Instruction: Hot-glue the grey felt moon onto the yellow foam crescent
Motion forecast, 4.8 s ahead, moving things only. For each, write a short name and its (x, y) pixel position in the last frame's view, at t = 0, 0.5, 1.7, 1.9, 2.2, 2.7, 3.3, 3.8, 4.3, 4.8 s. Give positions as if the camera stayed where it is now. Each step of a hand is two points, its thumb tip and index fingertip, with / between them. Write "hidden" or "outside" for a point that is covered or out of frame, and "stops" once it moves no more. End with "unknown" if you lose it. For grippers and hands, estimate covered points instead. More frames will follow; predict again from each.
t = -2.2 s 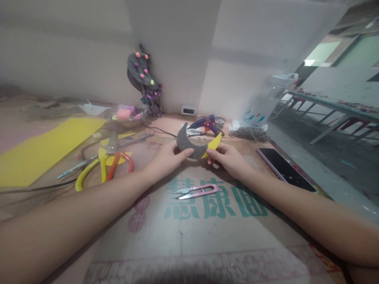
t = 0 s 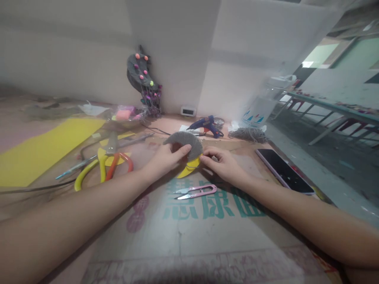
yellow crescent wrapped in grey yarn: (192, 148) (189, 146) (186, 143) (187, 143) (187, 143) (187, 143) (187, 142) (186, 143) (187, 142) (184, 141)
blue hot glue gun: (207, 124) (207, 124) (207, 124) (207, 124) (207, 124) (207, 124) (207, 124) (206, 124) (214, 127) (228, 133)
left hand: (192, 145)/(191, 149) (189, 143)/(183, 156) (185, 140)/(180, 153) (185, 140)/(181, 153) (186, 139)/(181, 152) (186, 140)/(182, 152) (186, 142)/(183, 154) (186, 142)/(185, 151) stops
right hand: (200, 157)/(200, 163) (202, 154)/(200, 160) (207, 150)/(204, 156) (210, 148)/(205, 149) (204, 153)/(202, 156) (205, 153)/(202, 156) (214, 142)/(213, 148) (214, 125)/(214, 126) unknown

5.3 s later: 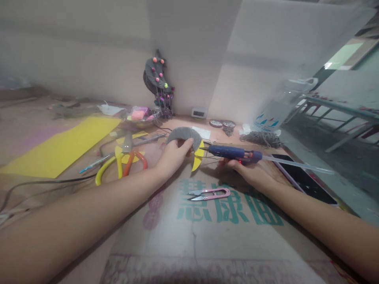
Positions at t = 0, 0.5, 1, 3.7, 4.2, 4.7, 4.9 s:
right hand: (226, 160)/(223, 164) (221, 164)/(224, 169) (220, 163)/(225, 169) (223, 156)/(231, 164) unknown

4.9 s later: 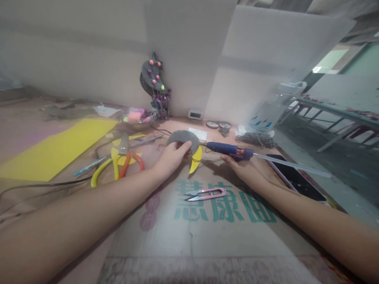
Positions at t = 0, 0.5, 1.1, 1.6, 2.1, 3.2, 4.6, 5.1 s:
yellow crescent wrapped in grey yarn: (192, 143) (192, 143) (193, 143) (194, 143) (194, 144) (199, 150) (203, 150) (197, 145)
blue hot glue gun: (230, 151) (231, 148) (225, 129) (215, 129) stops
left hand: (192, 142)/(192, 149) (191, 141)/(192, 148) (193, 142)/(192, 150) (193, 142)/(192, 150) (193, 142)/(194, 147) (197, 149)/(194, 158) (200, 151)/(196, 160) (197, 142)/(193, 155)
right hand: (220, 156)/(228, 165) (223, 151)/(228, 161) (220, 135)/(222, 133) (213, 136)/(217, 136) (207, 162)/(203, 153) (211, 155)/(211, 158) (214, 151)/(211, 149) (210, 156)/(207, 160)

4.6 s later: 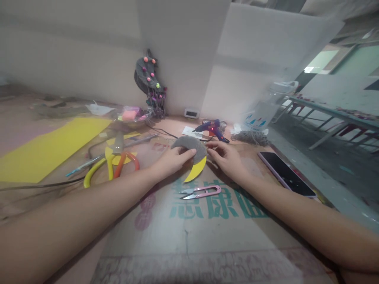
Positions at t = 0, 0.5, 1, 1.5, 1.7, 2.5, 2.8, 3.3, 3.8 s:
yellow crescent wrapped in grey yarn: (198, 149) (192, 144) (195, 144) stops
left hand: (196, 150)/(192, 159) (192, 141)/(188, 153) (194, 146)/(187, 157) stops
right hand: (210, 149)/(207, 147) (206, 155)/(203, 159) (203, 157)/(201, 162) (204, 155)/(204, 160) (205, 153)/(207, 161) (210, 148)/(210, 162) (210, 150)/(208, 146) (208, 151)/(206, 155) (206, 154)/(202, 153)

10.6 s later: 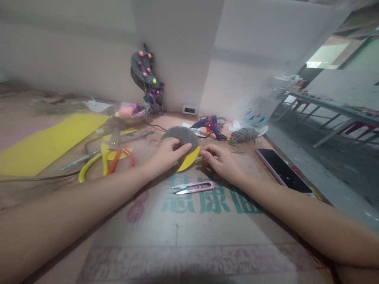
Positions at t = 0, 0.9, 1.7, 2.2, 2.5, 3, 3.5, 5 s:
right hand: (201, 152)/(199, 157) (200, 153)/(201, 162) (199, 156)/(199, 162) (199, 155)/(201, 163) (198, 156)/(200, 163) (198, 156)/(199, 163) (198, 157)/(197, 162) (198, 163)/(202, 172)

